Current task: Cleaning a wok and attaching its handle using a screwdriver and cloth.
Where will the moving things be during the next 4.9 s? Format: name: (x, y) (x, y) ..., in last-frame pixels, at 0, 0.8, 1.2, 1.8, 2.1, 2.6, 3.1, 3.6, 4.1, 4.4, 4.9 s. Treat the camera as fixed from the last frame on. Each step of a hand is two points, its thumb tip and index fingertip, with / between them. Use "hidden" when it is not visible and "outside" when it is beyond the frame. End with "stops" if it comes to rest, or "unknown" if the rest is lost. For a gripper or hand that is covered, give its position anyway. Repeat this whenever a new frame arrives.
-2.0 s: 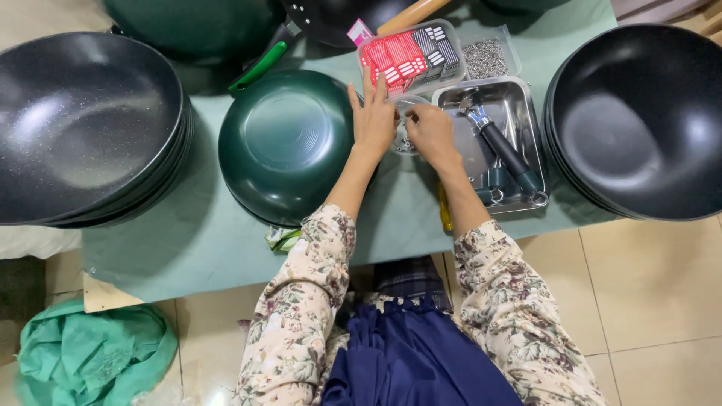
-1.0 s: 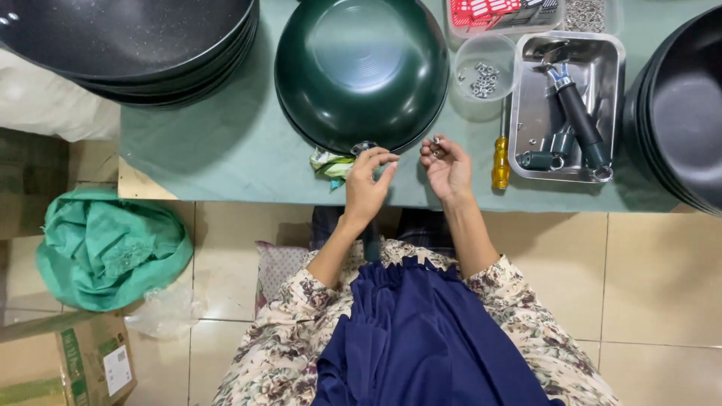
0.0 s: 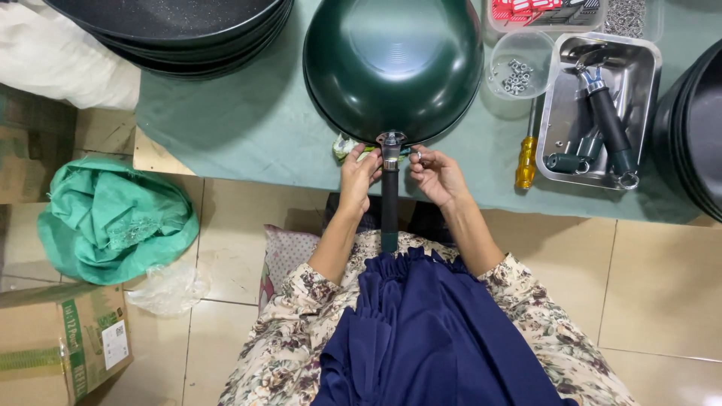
green wok with black handle: (393, 65) (401, 42) (401, 38) (396, 40) (395, 41) (400, 29) (395, 29) stops
small metal screw and nut: (415, 159) (439, 135) (441, 131) (480, 92) (475, 99) hidden hidden hidden hidden hidden hidden
left hand: (376, 154)/(364, 146) (394, 122)/(377, 116) (399, 104)/(391, 99) (391, 109)/(382, 105) (392, 106)/(379, 109) (394, 96)/(383, 99) (395, 96)/(386, 97) (397, 94)/(384, 98) (394, 101)/(386, 97) (391, 105)/(381, 101) (385, 104)/(376, 100)
right hand: (423, 155)/(413, 146) (446, 136)/(434, 125) (446, 130)/(430, 113) (485, 93)/(481, 76) (482, 103)/(477, 89) (417, 110)/(422, 103) (403, 100)/(402, 85) (405, 106)/(404, 86) (402, 99)/(400, 80) (398, 101)/(396, 84) (401, 105)/(399, 90)

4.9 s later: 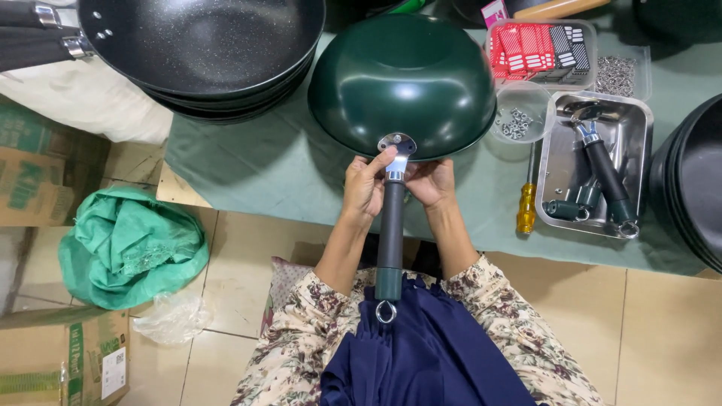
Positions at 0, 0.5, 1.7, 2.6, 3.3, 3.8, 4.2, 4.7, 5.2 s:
left hand: (392, 152)/(383, 148) (397, 152)/(391, 146) (398, 145)/(391, 156) stops
right hand: (406, 152)/(405, 139) (406, 140)/(405, 130) (428, 153)/(428, 152) (417, 145)/(416, 127) (418, 145)/(413, 128) (415, 145)/(410, 127) (416, 142)/(412, 134) (426, 139)/(421, 142) (449, 164)/(438, 160)

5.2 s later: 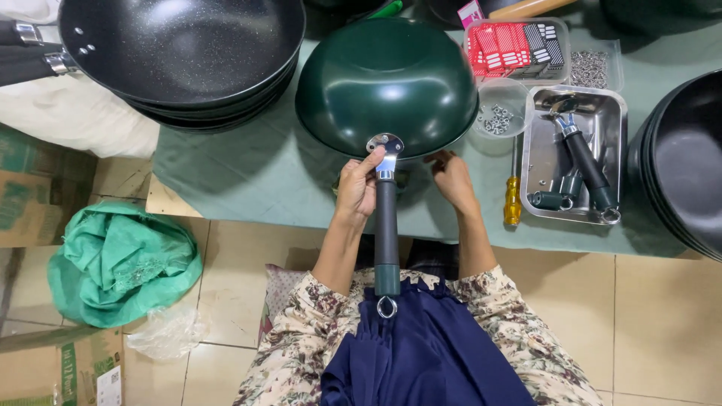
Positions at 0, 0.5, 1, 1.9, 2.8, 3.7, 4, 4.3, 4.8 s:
small metal screw and nut: hidden (439, 185) (404, 148) (399, 144) (400, 145) (398, 145) (399, 146) (396, 146) (393, 148)
left hand: (384, 149)/(375, 161) (388, 151)/(387, 153) (390, 151)/(390, 150) (389, 153)/(389, 151) (385, 152)/(386, 151) (388, 152)/(389, 150) (388, 153)/(388, 149) (383, 154)/(384, 152) (382, 154)/(382, 153)
right hand: (434, 163)/(423, 159) (443, 190)/(441, 179) (409, 153)/(408, 147) (400, 147)/(406, 145) (428, 149)/(417, 161) (407, 146)/(399, 148) (399, 145)/(403, 147) (396, 147)/(402, 151) (394, 151)/(401, 153)

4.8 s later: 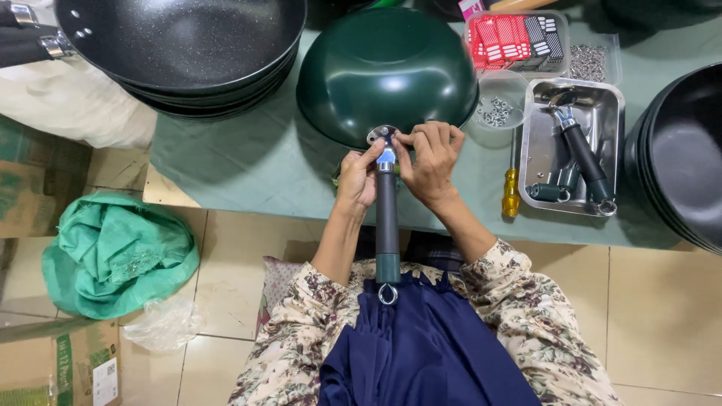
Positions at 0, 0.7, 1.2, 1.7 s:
green wok with black handle: (387, 80) (384, 97) (390, 97) (412, 92)
left hand: (383, 142)/(382, 142) (377, 166)/(373, 161) (387, 176)/(372, 159) (426, 133)/(434, 119)
right hand: (395, 138)/(403, 140) (388, 168)/(393, 168) (394, 167)/(398, 165) (492, 126)/(493, 122)

